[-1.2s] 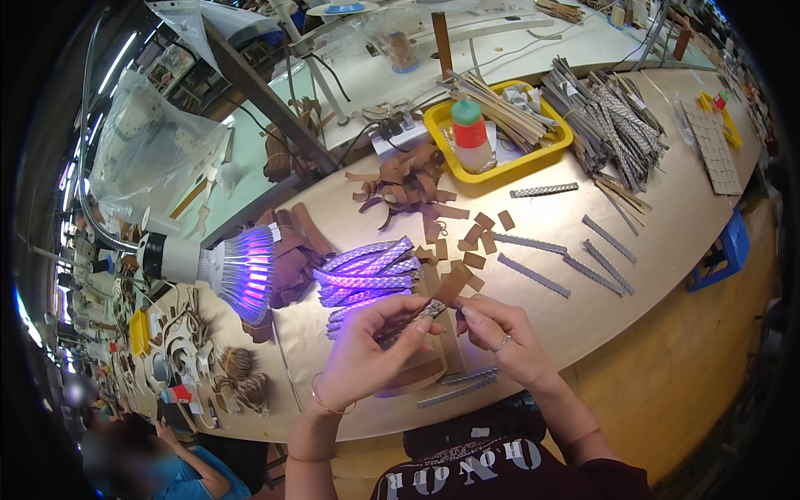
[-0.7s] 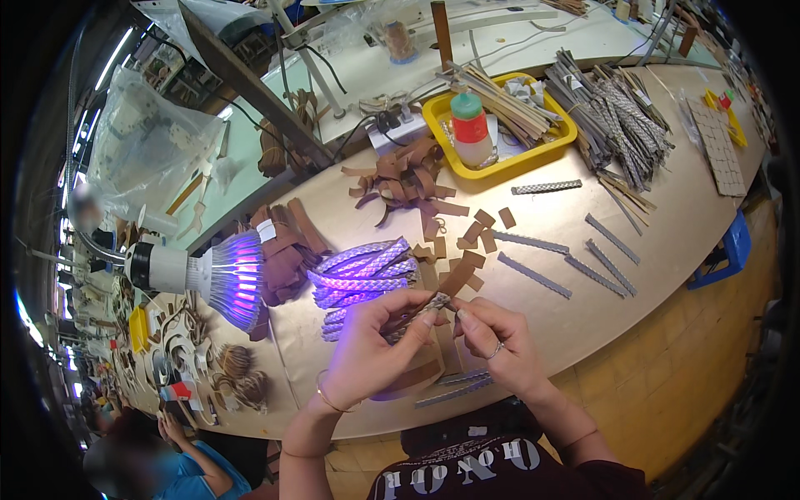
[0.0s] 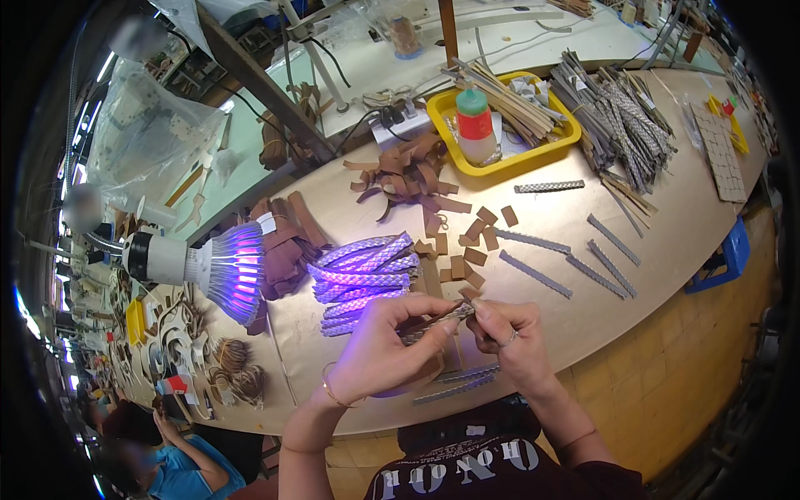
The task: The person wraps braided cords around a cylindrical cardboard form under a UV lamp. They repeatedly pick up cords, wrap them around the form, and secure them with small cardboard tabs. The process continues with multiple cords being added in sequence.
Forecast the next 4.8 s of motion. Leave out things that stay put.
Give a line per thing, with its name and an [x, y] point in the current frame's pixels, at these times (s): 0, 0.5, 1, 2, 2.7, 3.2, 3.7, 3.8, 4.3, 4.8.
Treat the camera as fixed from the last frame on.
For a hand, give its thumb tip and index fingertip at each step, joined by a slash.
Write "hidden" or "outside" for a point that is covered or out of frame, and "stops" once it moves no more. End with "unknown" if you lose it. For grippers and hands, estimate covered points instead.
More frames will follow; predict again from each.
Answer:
silver braided cord with brown backing: [432, 325] [366, 324] [382, 318] [373, 323] [373, 323] hidden hidden hidden hidden hidden
silver braided cord: [468, 372] [468, 372] [468, 372] [468, 372] [476, 372] [404, 346] [349, 299] [360, 302] [348, 336] [389, 351]
black thread snips: [475, 317] [498, 292] [510, 313] [443, 347] [505, 362] [488, 337] [456, 272] [448, 267] [375, 292] [422, 344]
brown backing strip: [412, 373] [412, 373] [412, 373] [391, 366] [389, 345] stops
left hand: [449, 329]/[452, 318] [402, 333]/[401, 307] [356, 336]/[349, 319] [360, 374]/[356, 372] [327, 367]/[316, 354] [380, 351]/[354, 305] [301, 313]/[282, 292] [326, 334]/[302, 313] [380, 371]/[349, 338] [385, 357]/[374, 341]
right hand: [481, 310]/[472, 339] [495, 272]/[480, 261] [471, 323]/[478, 317] [425, 361]/[428, 345] [511, 371]/[493, 363] [450, 351]/[447, 346] [407, 304]/[408, 260] [406, 297]/[406, 260] [340, 310]/[343, 295] [421, 356]/[402, 343]

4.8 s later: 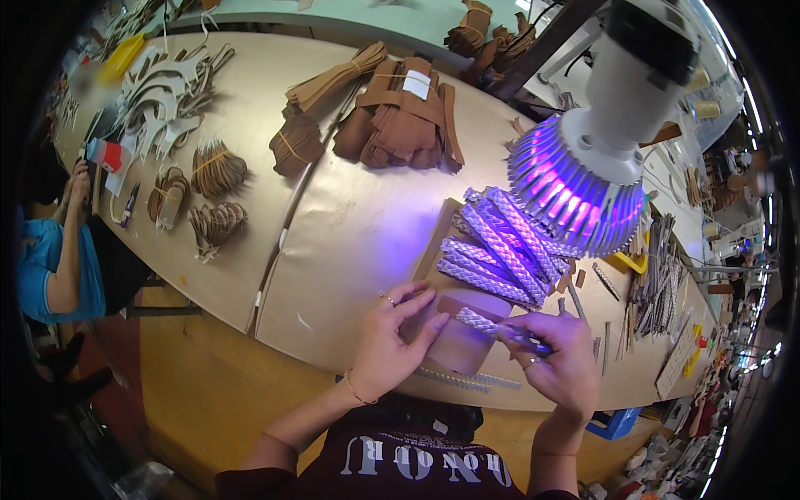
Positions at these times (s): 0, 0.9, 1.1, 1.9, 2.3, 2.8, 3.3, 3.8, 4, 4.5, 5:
silver braided cord: [490, 326] [461, 312] [461, 312] [457, 310] [458, 306] [466, 303] [500, 332] [504, 325] [500, 325] [489, 321] [480, 323]
black thread snips: [525, 340] [490, 321] [490, 322] [488, 318] [491, 313] [490, 311] [561, 345] [560, 332] [552, 336] [530, 333] [516, 333]
brown backing strip: [470, 310] [444, 318] [445, 318] [442, 316] hidden hidden hidden hidden hidden [457, 326] [449, 329]
left hand: [442, 317]/[433, 291] [430, 308]/[427, 274] [430, 310]/[427, 275] [429, 304]/[425, 277] [434, 299]/[419, 291] [440, 317]/[451, 300] [422, 320]/[442, 300] [408, 317]/[425, 300] [404, 316]/[421, 299] stops
right hand: [509, 347]/[504, 326] [477, 325]/[483, 317] [478, 324]/[483, 316] [474, 320]/[483, 314] [471, 314]/[483, 317] [468, 311]/[486, 309] [532, 347]/[544, 324] [526, 336]/[541, 320] [518, 340]/[534, 323] [501, 334]/[517, 317] [486, 332]/[502, 321]

